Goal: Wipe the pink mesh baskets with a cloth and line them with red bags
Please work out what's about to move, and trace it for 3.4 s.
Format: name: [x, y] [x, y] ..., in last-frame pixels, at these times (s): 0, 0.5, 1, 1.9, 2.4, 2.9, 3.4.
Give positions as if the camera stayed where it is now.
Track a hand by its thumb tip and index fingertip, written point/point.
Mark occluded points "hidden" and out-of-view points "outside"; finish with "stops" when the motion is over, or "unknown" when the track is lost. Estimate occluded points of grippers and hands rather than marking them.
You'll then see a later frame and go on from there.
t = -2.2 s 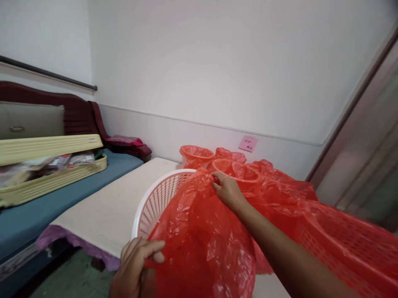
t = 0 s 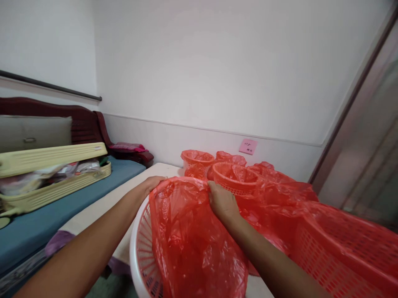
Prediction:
white mesh basket: [185, 247] [191, 242] [196, 235] [196, 236] [196, 234] [196, 232] [196, 229]
red plastic bag: [196, 240] [198, 238] [202, 234] [200, 234] [197, 230] [196, 229] [196, 225]

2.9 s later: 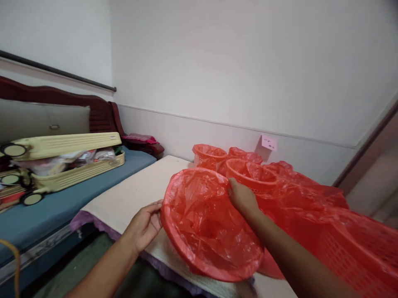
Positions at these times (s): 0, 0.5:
left hand: [166, 207]/[169, 199] [177, 211]/[180, 207]

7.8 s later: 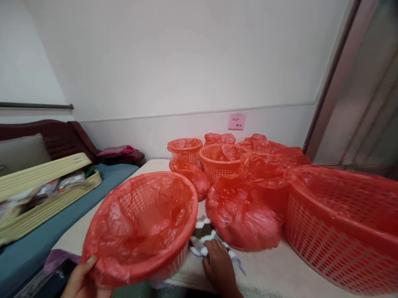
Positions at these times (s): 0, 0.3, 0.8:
white mesh basket: [144, 232] [154, 214] [173, 197]
red plastic bag: [143, 223] [151, 204] [171, 186]
left hand: [101, 246]/[103, 230] [121, 220]/[123, 207] [147, 199]/[148, 190]

